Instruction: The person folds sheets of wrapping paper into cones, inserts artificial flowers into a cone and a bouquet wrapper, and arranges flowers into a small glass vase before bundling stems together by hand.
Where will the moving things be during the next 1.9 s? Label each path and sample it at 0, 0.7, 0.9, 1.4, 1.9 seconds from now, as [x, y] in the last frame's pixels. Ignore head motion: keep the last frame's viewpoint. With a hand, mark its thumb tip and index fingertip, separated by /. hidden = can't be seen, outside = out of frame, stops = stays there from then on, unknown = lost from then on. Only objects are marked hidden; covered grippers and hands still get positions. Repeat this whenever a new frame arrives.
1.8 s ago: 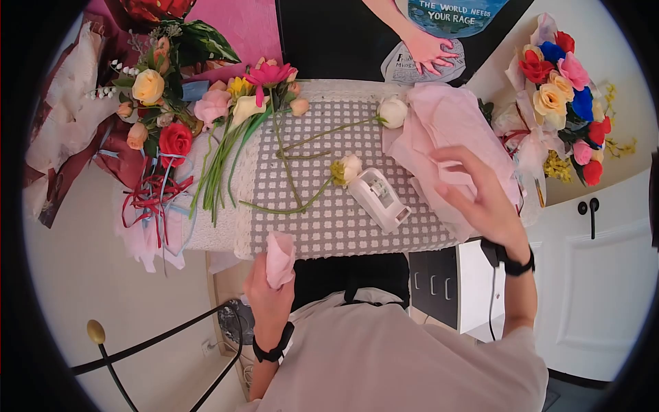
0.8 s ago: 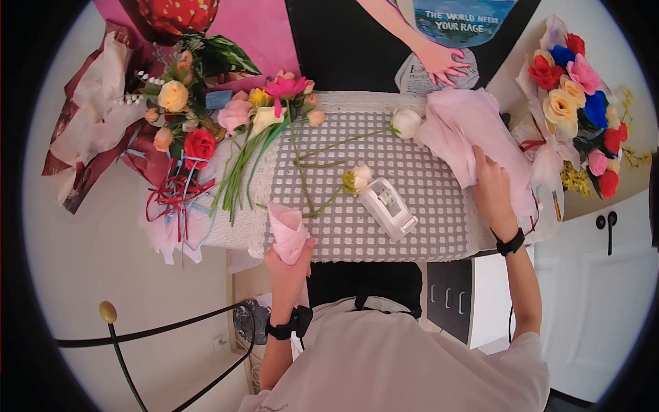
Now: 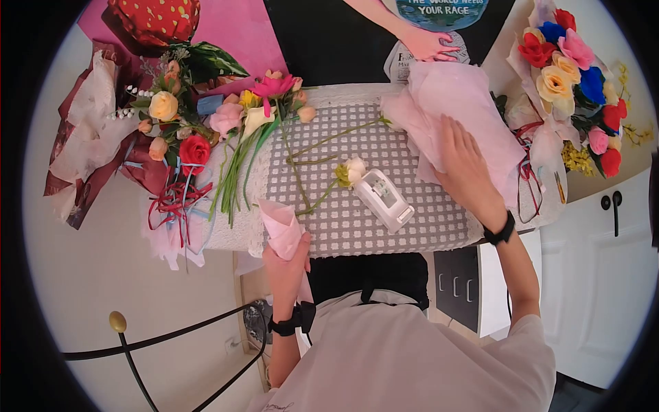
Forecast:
white tape dispenser: [383, 199] [394, 201] [446, 207] [541, 197] [538, 184]
left hand: [305, 234]/[302, 245] [307, 230]/[298, 235] stops
right hand: [440, 164]/[446, 120] [402, 224]/[414, 177] [449, 235]/[474, 186] [537, 209]/[558, 194] [528, 190]/[549, 180]

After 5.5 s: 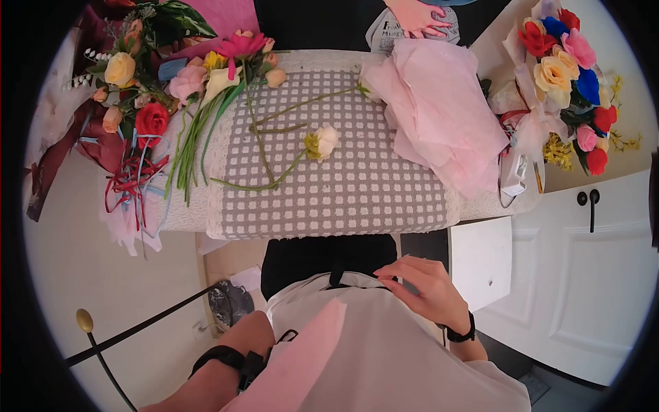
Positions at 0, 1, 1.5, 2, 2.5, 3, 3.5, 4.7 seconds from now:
large white flower with straight stem: [364, 88] [364, 88] [364, 88] [364, 88] [364, 88] [359, 77] [333, 67] [206, 66]
small white flower with curved stem: [321, 143] [321, 143] [321, 143] [321, 143] [321, 143] [321, 143] [321, 143] [204, 96]
pink wrapping paper sheet: [293, 366] [199, 361] [253, 380] [283, 383] [212, 377] [231, 210] [256, 202] [161, 161]
right hand: [386, 283]/[383, 273] [357, 268]/[349, 262] [367, 272]/[362, 266] [381, 275]/[375, 267] [333, 135]/[322, 114] [296, 106]/[312, 102] [288, 107]/[300, 108] [247, 202]/[248, 156]

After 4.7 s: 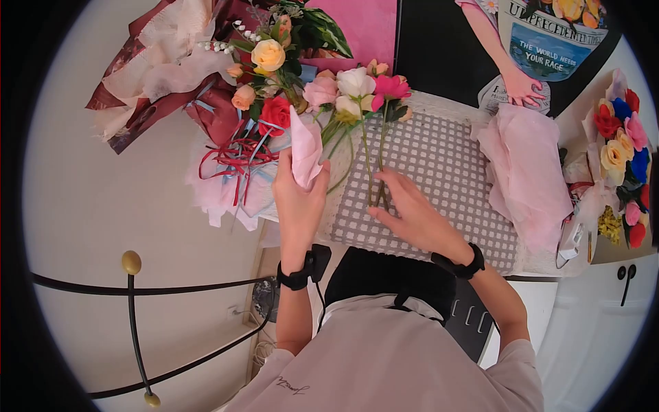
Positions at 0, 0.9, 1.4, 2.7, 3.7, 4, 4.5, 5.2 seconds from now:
large white flower with straight stem: [355, 85] [337, 89] stops
small white flower with curved stem: [348, 111] [357, 128] stops
pink wrapping paper sheet: [305, 154] [435, 201] [453, 193] [457, 212] [424, 220] [415, 203] [426, 197] [480, 158]
pink wrapping paper sheet: hidden hidden hidden hidden hidden hidden [533, 168] [532, 196]
left hand: [324, 165]/[305, 151] [456, 224]/[433, 182] [438, 218]/[433, 190] [420, 217]/[406, 192] [384, 241]/[385, 227] [379, 234]/[382, 229] [405, 244]/[414, 257] [445, 269]/[458, 266]
right hand: [374, 213]/[382, 176] [448, 270]/[453, 240] [453, 254]/[462, 231] [484, 239]/[479, 233] [482, 222]/[478, 217] [530, 199]/[535, 182] [543, 184]/[546, 176] [557, 203]/[549, 186]

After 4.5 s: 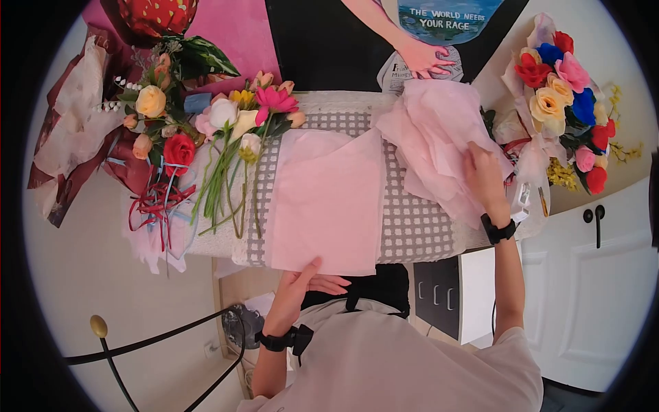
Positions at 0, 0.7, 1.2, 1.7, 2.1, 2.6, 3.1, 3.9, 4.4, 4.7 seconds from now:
pink wrapping paper sheet: [326, 203] [369, 148] stops
pink wrapping paper sheet: [453, 139] [449, 172] [337, 252] [325, 209] [294, 138] stops
pink wrapping paper sheet: hidden hidden hidden [447, 137] [488, 120] [378, 144] [340, 217] [323, 215] stops
left hand: [315, 256]/[333, 265] [356, 277]/[377, 268] [329, 256]/[322, 233] [306, 219]/[284, 179] [297, 215]/[267, 174] [340, 240]/[365, 203] [316, 234]/[307, 214] [286, 237]/[259, 203] [285, 236]/[269, 208] [290, 233]/[272, 205]
right hand: [468, 153]/[470, 145] [481, 174]/[468, 157] [448, 169]/[455, 146] [457, 163]/[459, 150] [523, 147]/[509, 141] [435, 221]/[422, 196] [452, 208]/[466, 167] [518, 157]/[515, 152] [452, 204]/[457, 196] [480, 183]/[483, 173]

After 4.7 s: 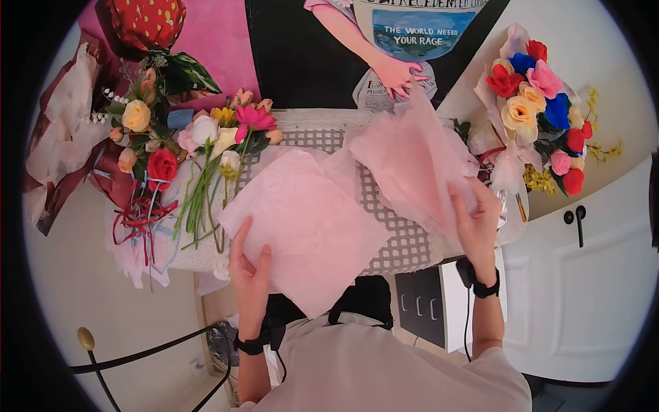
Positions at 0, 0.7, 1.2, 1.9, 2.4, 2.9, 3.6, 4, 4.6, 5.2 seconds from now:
pile of pink wrapping paper: [407, 160] [407, 160] [417, 164] [416, 163] [406, 163] [436, 155] [478, 120] [517, 127] [495, 135] [536, 154]
pink wrapping paper sheet: [432, 165] [304, 236] [304, 232] [305, 229] [307, 230] [307, 228] [304, 223] [308, 219] [321, 235] [321, 235]
pink wrapping paper sheet: hidden hidden hidden hidden hidden hidden [412, 173] [412, 173] [412, 173] [426, 165]
left hand: [268, 247]/[251, 220] [266, 247]/[276, 248] [257, 238]/[262, 233] [259, 236]/[258, 225] [262, 238]/[263, 230] [262, 239]/[264, 233] [261, 235]/[261, 226] [262, 229]/[252, 213] [361, 177]/[351, 155] [378, 129]/[368, 125]
right hand: [452, 193]/[455, 183] [342, 268]/[339, 236] [429, 204]/[432, 181] [428, 191]/[411, 149] [388, 201]/[395, 157] [465, 162]/[463, 155] [532, 147]/[529, 136] [558, 167]/[562, 154] [535, 178]/[541, 154] [569, 204]/[577, 187]

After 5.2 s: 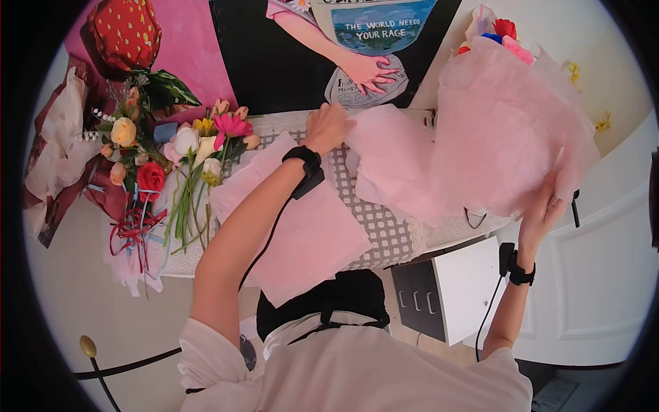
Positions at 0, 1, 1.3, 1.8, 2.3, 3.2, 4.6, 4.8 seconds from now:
pile of pink wrapping paper: [507, 129] [378, 156] [334, 162] stops
pink wrapping paper sheet: [306, 156] [306, 156] [306, 156] [306, 156] [306, 156] [306, 156] [275, 217] [295, 171]
pink wrapping paper sheet: [247, 159] [247, 159] [247, 159] [247, 159] [247, 159] [247, 159] [279, 216] [299, 168]
pink wrapping paper sheet: hidden hidden hidden hidden [293, 180] [293, 180] [271, 223] [288, 169]
pink wrapping paper sheet: [304, 232] [304, 232] [304, 232] [298, 209] [288, 219] [288, 280] [220, 269] [225, 265]
pink wrapping paper sheet: [396, 154] [246, 228] [233, 244] [228, 244] [245, 259] [258, 296] [200, 300] [201, 297]
left hand: [350, 125]/[340, 122] [213, 269]/[203, 256] [199, 281]/[191, 270] [210, 262]/[203, 249] [217, 264]/[215, 257] [227, 296]/[227, 283] [170, 306]/[168, 293] [168, 306]/[166, 294]
right hand: [552, 178]/[559, 161] [435, 189]/[420, 166] [384, 209]/[387, 172] [339, 234]/[343, 213] [328, 236]/[320, 233] [330, 288]/[313, 266] [310, 245]/[290, 228] [343, 197]/[326, 170]

